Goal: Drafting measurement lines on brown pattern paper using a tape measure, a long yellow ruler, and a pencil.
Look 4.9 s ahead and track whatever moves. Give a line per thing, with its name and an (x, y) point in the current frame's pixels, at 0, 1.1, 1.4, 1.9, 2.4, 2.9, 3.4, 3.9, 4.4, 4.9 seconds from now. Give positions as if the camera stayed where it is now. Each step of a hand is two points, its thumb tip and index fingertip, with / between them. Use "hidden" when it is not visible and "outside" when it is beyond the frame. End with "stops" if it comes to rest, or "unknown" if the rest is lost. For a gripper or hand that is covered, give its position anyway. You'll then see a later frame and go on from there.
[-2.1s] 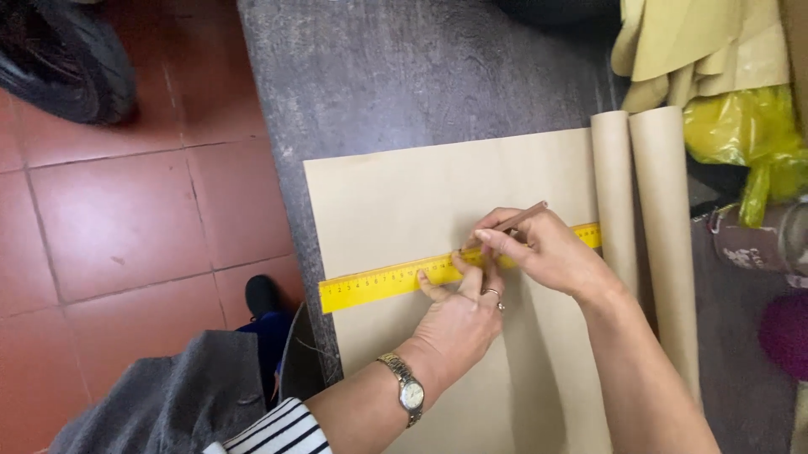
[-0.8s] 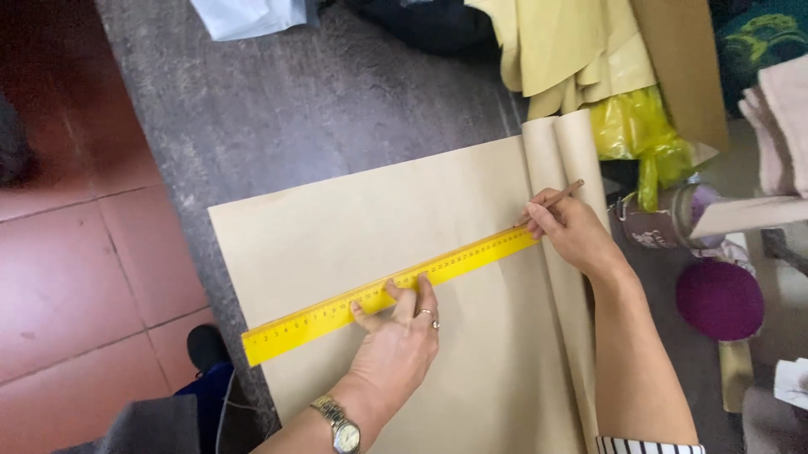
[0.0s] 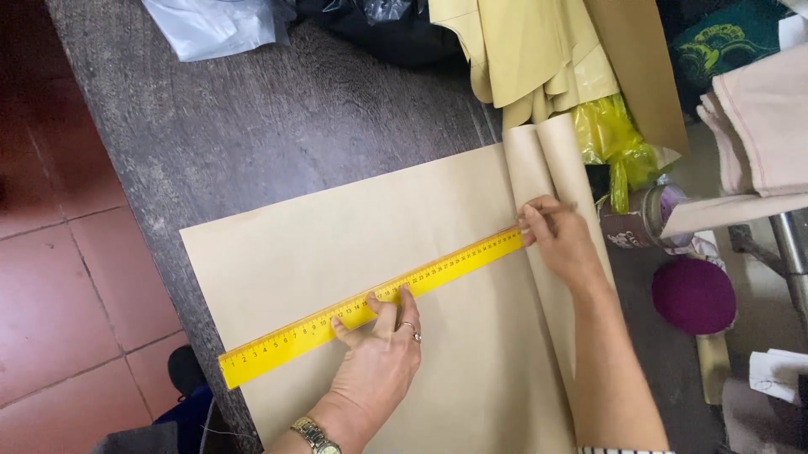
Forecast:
brown pencil: (545, 212) (538, 246) (542, 246) stops
partly rolled brown pattern paper: (562, 271) (585, 263) (592, 256) (579, 245) (567, 241) (567, 242) (569, 242) (589, 249) (593, 252) (593, 255)
left hand: (385, 343)/(397, 311) (241, 400)/(259, 364) (232, 404)/(249, 369) (239, 394)/(235, 367) (234, 385)/(235, 354) (220, 383)/(240, 352) (219, 386)/(243, 352) (226, 399)/(246, 360) (209, 410)/(246, 356) (209, 421)/(250, 360)
right hand: (526, 208)/(518, 218) (508, 254)/(518, 231) (511, 255)/(526, 230) (513, 254)/(526, 233) stops

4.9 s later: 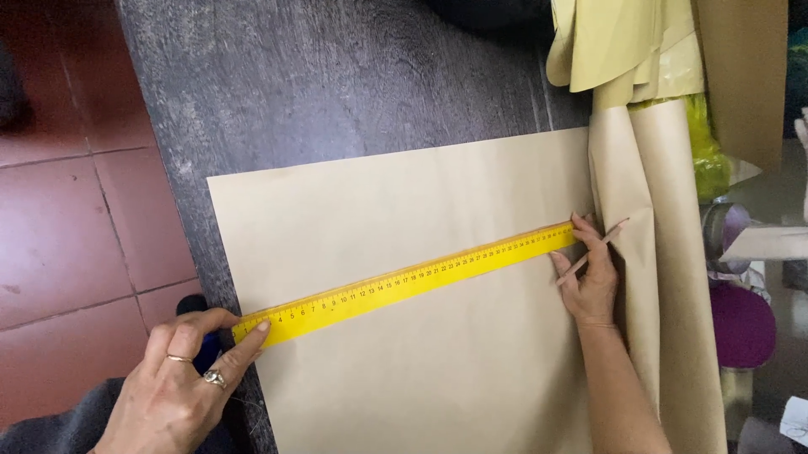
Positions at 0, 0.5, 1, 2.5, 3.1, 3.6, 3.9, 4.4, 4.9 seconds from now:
long yellow ruler: (417, 280) (424, 279) (428, 277) (415, 284) (411, 290) (418, 283) (418, 284) (423, 287) (439, 280)
brown pencil: (591, 252) (589, 250) (591, 250) (592, 253) (595, 256) (642, 260) (616, 219) (600, 208) (619, 198)
partly rolled brown pattern paper: (651, 271) (646, 250) (643, 249) (651, 281) (656, 279) (679, 273) (688, 276) (687, 276) (705, 281)
left hand: (218, 381)/(266, 327) (236, 359)/(266, 325) (230, 354)/(266, 320) (490, 306)/(493, 288) (543, 285)/(539, 263) (536, 286)/(540, 262) stops
right hand: (557, 253)/(574, 232) (555, 252)/(573, 231) (556, 251)/(572, 232) (555, 254)/(575, 236) (555, 255)/(573, 241) (630, 241)/(615, 217) (595, 210)/(576, 216) (577, 205)/(568, 218) (602, 195)/(597, 209)

